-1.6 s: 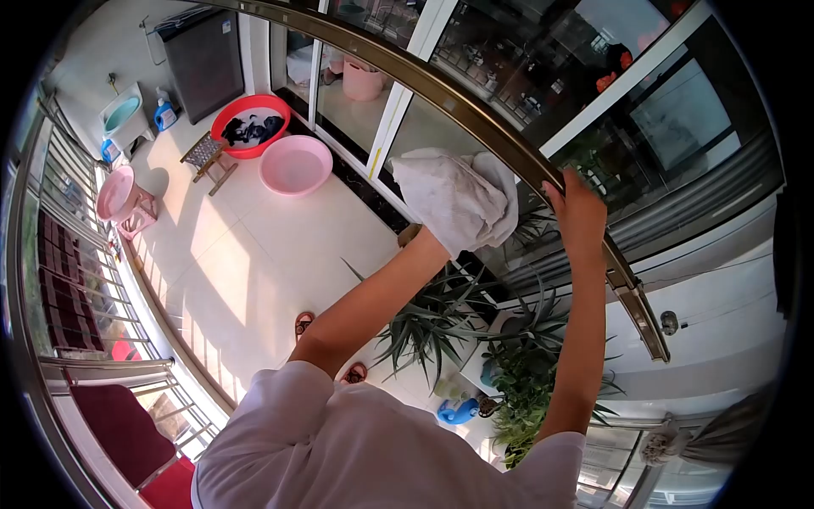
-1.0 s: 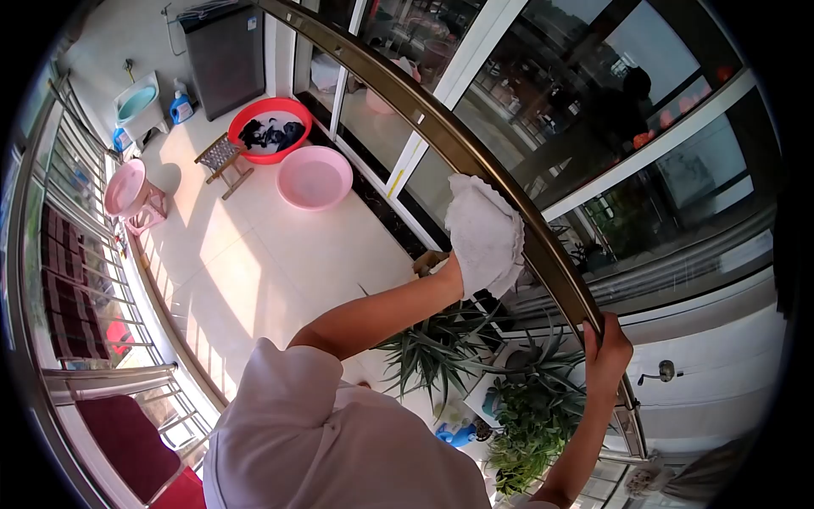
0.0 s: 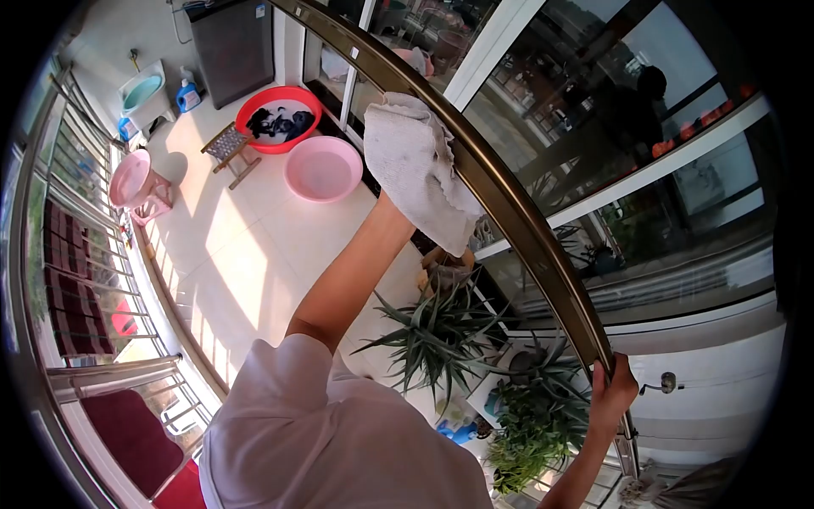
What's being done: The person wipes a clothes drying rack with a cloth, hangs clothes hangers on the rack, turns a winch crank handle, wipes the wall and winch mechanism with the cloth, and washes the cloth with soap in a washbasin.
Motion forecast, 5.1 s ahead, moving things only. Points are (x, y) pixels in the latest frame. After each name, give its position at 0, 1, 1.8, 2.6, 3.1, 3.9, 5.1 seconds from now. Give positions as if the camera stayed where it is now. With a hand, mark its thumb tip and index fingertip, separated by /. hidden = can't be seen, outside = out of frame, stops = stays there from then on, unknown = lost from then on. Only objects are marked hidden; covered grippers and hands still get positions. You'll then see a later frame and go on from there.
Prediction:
white cloth: (417, 168) (470, 286) (402, 208) (455, 220) (363, 131) (438, 177) (288, 29)
bronze drying rack rail: (490, 178) (520, 253) (487, 209) (445, 127) (427, 117) (397, 63) (333, 14)
left hand: (417, 120)/(424, 114) (518, 305)/(521, 289) (444, 180)/(439, 155) (456, 207)/(479, 207) (377, 113)/(394, 105) (429, 149)/(441, 147) (313, 9)/(316, 7)
right hand: (598, 362)/(612, 357) (601, 397)/(615, 394) (604, 408)/(617, 403) (528, 235)/(549, 212) (540, 254)/(556, 229) (509, 195)/(526, 171) (377, 40)/(389, 24)

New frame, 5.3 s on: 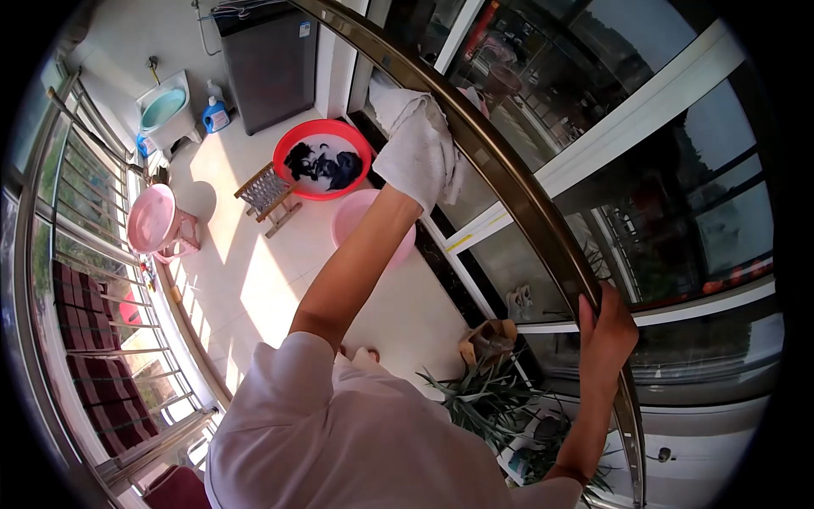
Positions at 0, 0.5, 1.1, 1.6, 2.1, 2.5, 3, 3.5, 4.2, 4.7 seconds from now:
white cloth: (417, 144) (501, 213) (403, 75) (416, 94) (337, 20) (352, 41) (312, 7) outside outside (344, 3)
bronze drying rack rail: (509, 178) (544, 189) (494, 121) (460, 80) (438, 68) (441, 70) (443, 71) (440, 70) (467, 80) (442, 74)
left hand: (461, 131)/(457, 121) (515, 210)/(524, 204) (436, 50)/(453, 53) (441, 91)/(449, 100) outside/(359, 11) (359, 22)/(368, 24) outside outside outside outside
right hand: (584, 300)/(603, 286) (611, 321)/(627, 307) (601, 278)/(612, 270) (509, 128)/(526, 107) (489, 119)/(503, 98) (496, 124)/(511, 106) (515, 133)/(529, 119) (519, 139)/(544, 132) (525, 132)/(539, 119) (498, 113)/(521, 101)

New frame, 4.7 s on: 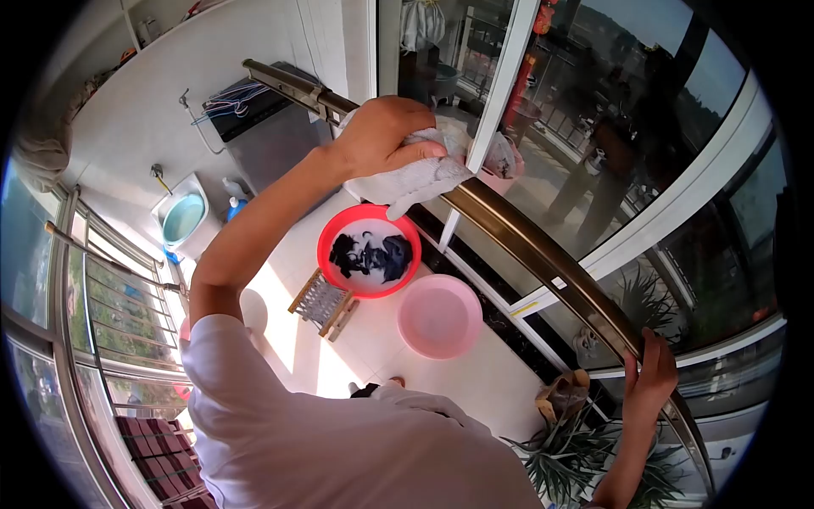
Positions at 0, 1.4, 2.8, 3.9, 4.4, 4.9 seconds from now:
white cloth: (413, 176) (677, 451) hidden hidden hidden hidden
bronze drying rack rail: (560, 274) (585, 317) (638, 408) (649, 421) (637, 421) (653, 401)
left hand: (441, 153)/(429, 136) (554, 232)/(560, 205) unknown
right hand: (626, 349)/(649, 330) (679, 454)/(699, 440) unknown

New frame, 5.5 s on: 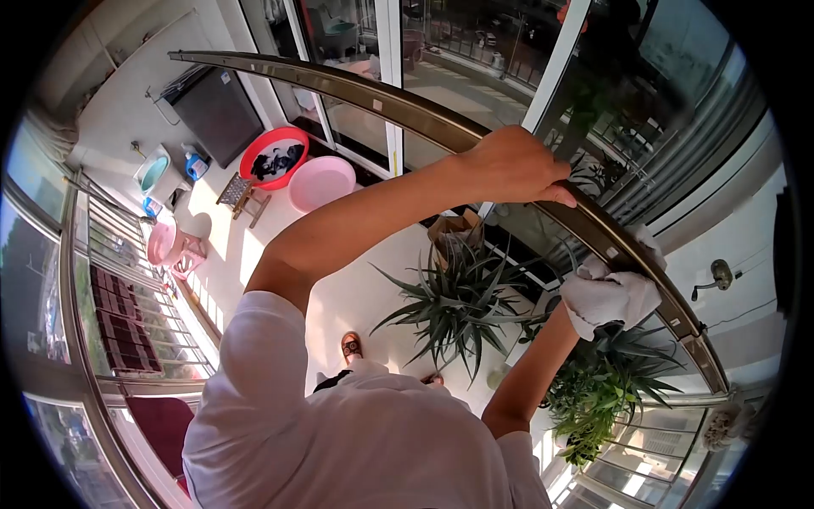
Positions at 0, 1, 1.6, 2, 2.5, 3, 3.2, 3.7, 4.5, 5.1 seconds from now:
white cloth: (608, 296) (330, 124) (222, 83) (198, 125) (150, 154) (146, 150) (148, 133) (168, 102) (166, 75) (160, 74)
bronze drying rack rail: (445, 127) (240, 73) (240, 61) (152, 61) stops
left hand: (565, 208)/(540, 176) (272, 82)/(279, 72) (249, 65)/(259, 52) (186, 140)/(184, 133) (141, 161)/(144, 160) (142, 136)/(142, 139) (137, 127)/(137, 126) (152, 95)/(152, 92) (161, 75)/(162, 75) (161, 65)/(164, 64)
right hand: (633, 247)/(641, 244) (322, 105)/(334, 96) (213, 88)/(215, 87) (196, 128)/(198, 121) (152, 143)/(156, 142) (148, 149)/(150, 156) (149, 124)/(150, 131) (171, 95)/(171, 97) (166, 73)/(170, 74) (159, 74)/(161, 73)

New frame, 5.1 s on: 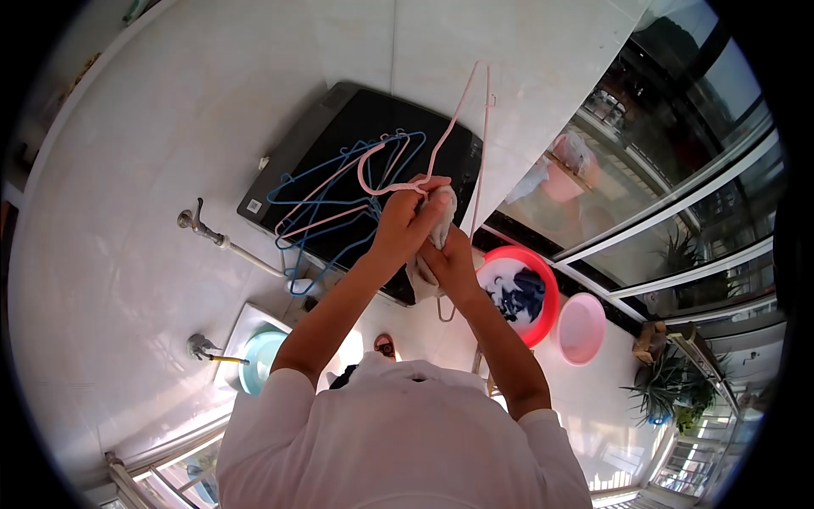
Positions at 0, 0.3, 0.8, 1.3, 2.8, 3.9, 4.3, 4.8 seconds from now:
white cloth: (432, 242) (463, 263) (566, 250) (587, 229) (504, 353) (653, 445) (669, 427) (676, 417)
bronze drying rack rail: (702, 359) (702, 359) (702, 359) (702, 359) (702, 359) (732, 394) (733, 392) (732, 377)
pink clothes hanger: (455, 185) (430, 176) (478, 231) (523, 269) (589, 329) (689, 399) (703, 388) (707, 385)
left hand: (436, 190)/(441, 182) (406, 158)/(429, 167) (498, 243)/(501, 249) (507, 295)/(502, 300) (515, 281)/(534, 264) (670, 315)/(706, 301) (681, 316)/(705, 299) (673, 300)/(693, 273)
right hand: (420, 235)/(419, 225) (448, 281)/(458, 261) (547, 275)/(561, 249) (608, 223)/(614, 202) (487, 367)/(492, 354) (666, 436)/(662, 439) (681, 419)/(674, 427) (691, 407)/(688, 412)

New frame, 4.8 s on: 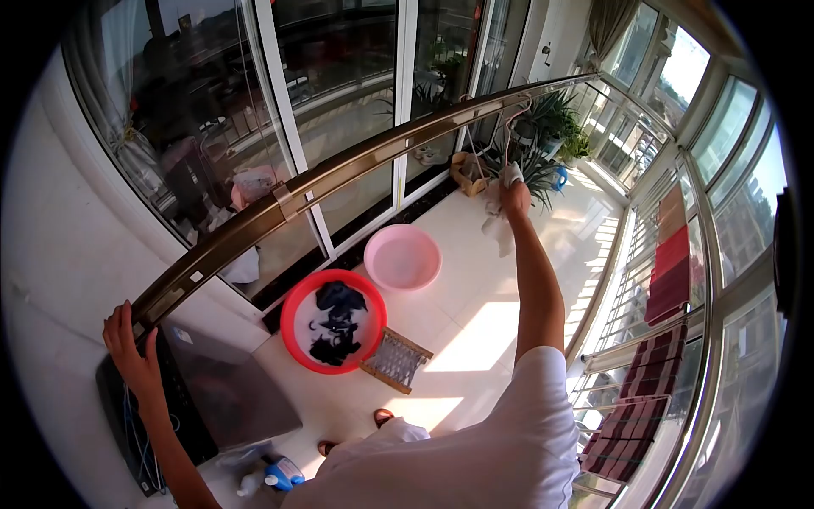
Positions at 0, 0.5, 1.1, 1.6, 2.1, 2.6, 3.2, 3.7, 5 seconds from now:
white cloth: (504, 206) (489, 207) (430, 352) (237, 400) (118, 423) (124, 430) (189, 391) (119, 418) (176, 435)
bronze drying rack rail: (382, 146) (265, 189) (178, 333) stops
pink clothes hanger: (496, 140) (485, 147) hidden hidden hidden (293, 303) stops
thick blue clothes hanger: (141, 421) (141, 421) (141, 421) (132, 428) (122, 439) (125, 460) (128, 443) (147, 441) (150, 373)
thin blue wire hanger: hidden hidden (155, 435) (155, 435) (134, 426) (166, 451) (227, 440) (247, 483) (247, 483)
left hand: (149, 326)/(125, 301) (144, 332)/(123, 304) (153, 427)/(140, 418) (134, 446)/(132, 446) (115, 450)/(113, 448) (119, 455)/(117, 450) (118, 453)/(117, 455) (117, 458)/(118, 457) (131, 448)/(133, 439)
right hand: (499, 181)/(509, 183) (486, 174)/(493, 181) (433, 321)/(433, 322) (225, 376)/(227, 370) (113, 419)/(108, 406) (125, 414)/(114, 411) (182, 376)/(184, 372) (124, 439)/(114, 424) (164, 433)/(161, 422)

